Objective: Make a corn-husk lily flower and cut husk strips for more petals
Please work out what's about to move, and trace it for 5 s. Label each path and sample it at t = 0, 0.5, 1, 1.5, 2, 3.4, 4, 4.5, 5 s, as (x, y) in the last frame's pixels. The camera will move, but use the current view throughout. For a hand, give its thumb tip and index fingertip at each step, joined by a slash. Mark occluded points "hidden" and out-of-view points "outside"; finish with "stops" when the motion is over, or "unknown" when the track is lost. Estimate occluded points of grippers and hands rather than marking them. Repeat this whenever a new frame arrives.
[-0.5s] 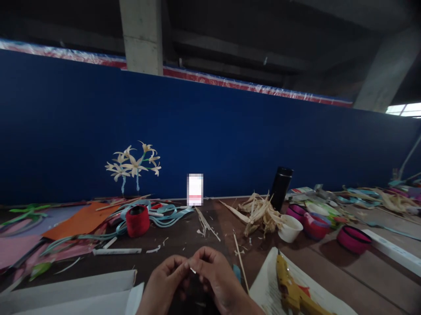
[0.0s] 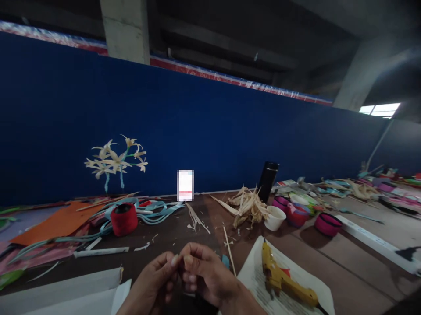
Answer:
thin corn husk bundle: (240, 207) (240, 207) (240, 207) (240, 207) hidden (168, 252) (175, 248) (169, 255) (171, 257)
small corn husk strip: (180, 259) (171, 248) hidden hidden hidden hidden hidden hidden hidden
left hand: (181, 255)/(173, 273) (176, 248)/(174, 263) (174, 250)/(172, 262) (175, 252)/(174, 265) (180, 253)/(174, 271) (169, 244)/(177, 243) (179, 250)/(184, 248) (171, 246)/(174, 245) (171, 247)/(175, 242)
right hand: (185, 259)/(188, 264) (197, 235)/(195, 248) (229, 197)/(227, 193) (236, 201)/(238, 205) unknown

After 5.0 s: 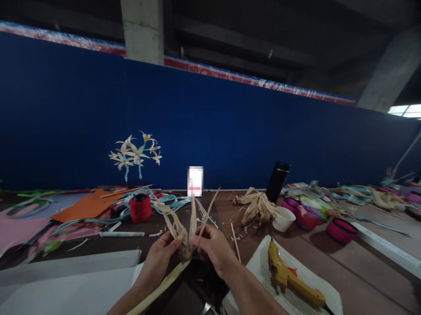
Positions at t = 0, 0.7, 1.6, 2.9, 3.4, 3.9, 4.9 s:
thin corn husk bundle: (185, 242) (188, 240) (307, 184) (308, 197) (308, 197) (308, 197) hidden
large corn husk bundle: (258, 207) (258, 207) (258, 207) (258, 204) (247, 196) (233, 186) (174, 212)
left hand: (183, 235)/(186, 232) (188, 239)/(189, 235) (192, 243)/(191, 243) unknown
right hand: (191, 238)/(194, 236) (187, 247)/(187, 239) (311, 190)/(310, 192) (264, 186)/(265, 187) unknown

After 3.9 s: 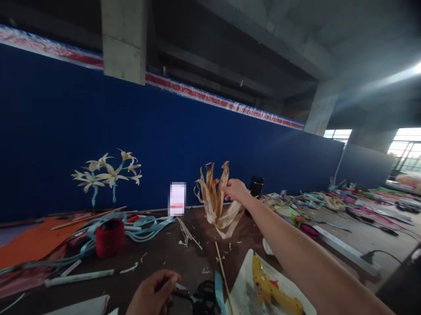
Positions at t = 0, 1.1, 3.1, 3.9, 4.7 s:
large corn husk bundle: (217, 203) (155, 238) (158, 243) (163, 254) (189, 242)
left hand: (180, 273)/(178, 281) (160, 259)/(151, 250) (163, 263)/(153, 261) (163, 264)/(161, 260) (169, 265)/(162, 253)
right hand: (221, 189)/(224, 191) (172, 260)/(178, 240) (196, 250)/(200, 233) (191, 246)/(190, 244) (183, 246)/(179, 249)

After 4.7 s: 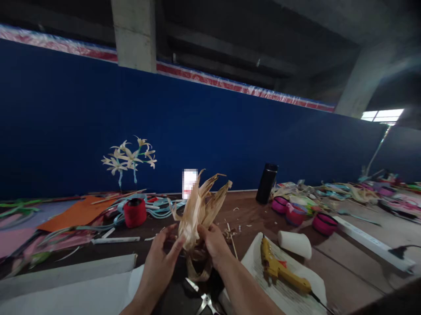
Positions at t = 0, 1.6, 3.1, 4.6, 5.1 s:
large corn husk bundle: (199, 219) (213, 213) (225, 182) (241, 189) (241, 194)
wide corn husk leaf: hidden (162, 276) (163, 249) (183, 239) (183, 243)
left hand: (183, 237)/(177, 227) (192, 261)/(193, 253) (173, 237)/(188, 241) (176, 233)/(172, 232) (177, 233)/(176, 240)
right hand: (195, 222)/(192, 225) (208, 216)/(208, 218) (219, 188)/(219, 192) (234, 178)/(239, 174) (178, 243)/(186, 242)

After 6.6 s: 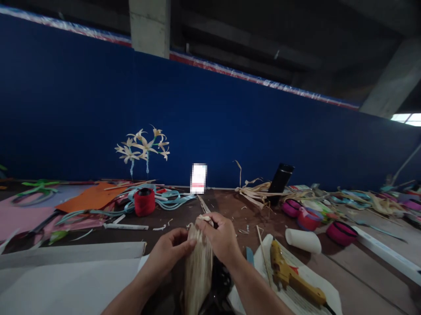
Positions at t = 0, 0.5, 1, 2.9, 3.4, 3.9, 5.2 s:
wide corn husk leaf: (198, 265) (182, 264) (190, 250) (151, 219) (159, 209) (163, 212) hidden
black-handled scissors: hidden hidden hidden (209, 250) (217, 224) (207, 235) (210, 233)
left hand: (197, 240)/(194, 241) (191, 233)/(190, 239) (188, 233)/(186, 243) (178, 218)/(172, 213) (180, 203)/(180, 207) (185, 207)/(186, 209) unknown
right hand: (199, 221)/(198, 221) (197, 230)/(197, 213) (209, 217)/(210, 214) (225, 257)/(217, 247) (213, 230)/(210, 219) (203, 243)/(200, 234) (205, 238)/(201, 237)

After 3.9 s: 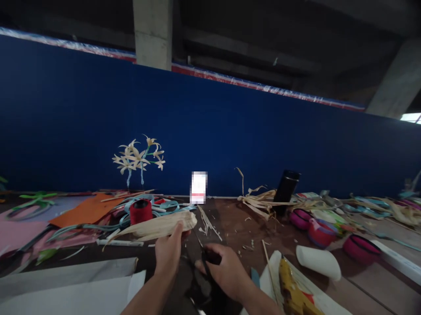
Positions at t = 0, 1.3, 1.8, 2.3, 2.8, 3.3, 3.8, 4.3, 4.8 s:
wide corn husk leaf: (158, 227) hidden (164, 231) (166, 229) (170, 228) (172, 227) (176, 222) (198, 232) (192, 229)
black-handled scissors: (205, 255) (208, 253) (208, 247) (209, 247) (212, 245) (214, 242) (220, 236) (228, 237) (225, 238)
right hand: (200, 265)/(197, 253) (202, 259)/(198, 257) (203, 255)/(202, 258) (204, 254)/(199, 247) (205, 250)/(203, 245) (208, 252)/(205, 247) (216, 241)/(214, 235) (218, 243)/(223, 232) (216, 242)/(221, 232)

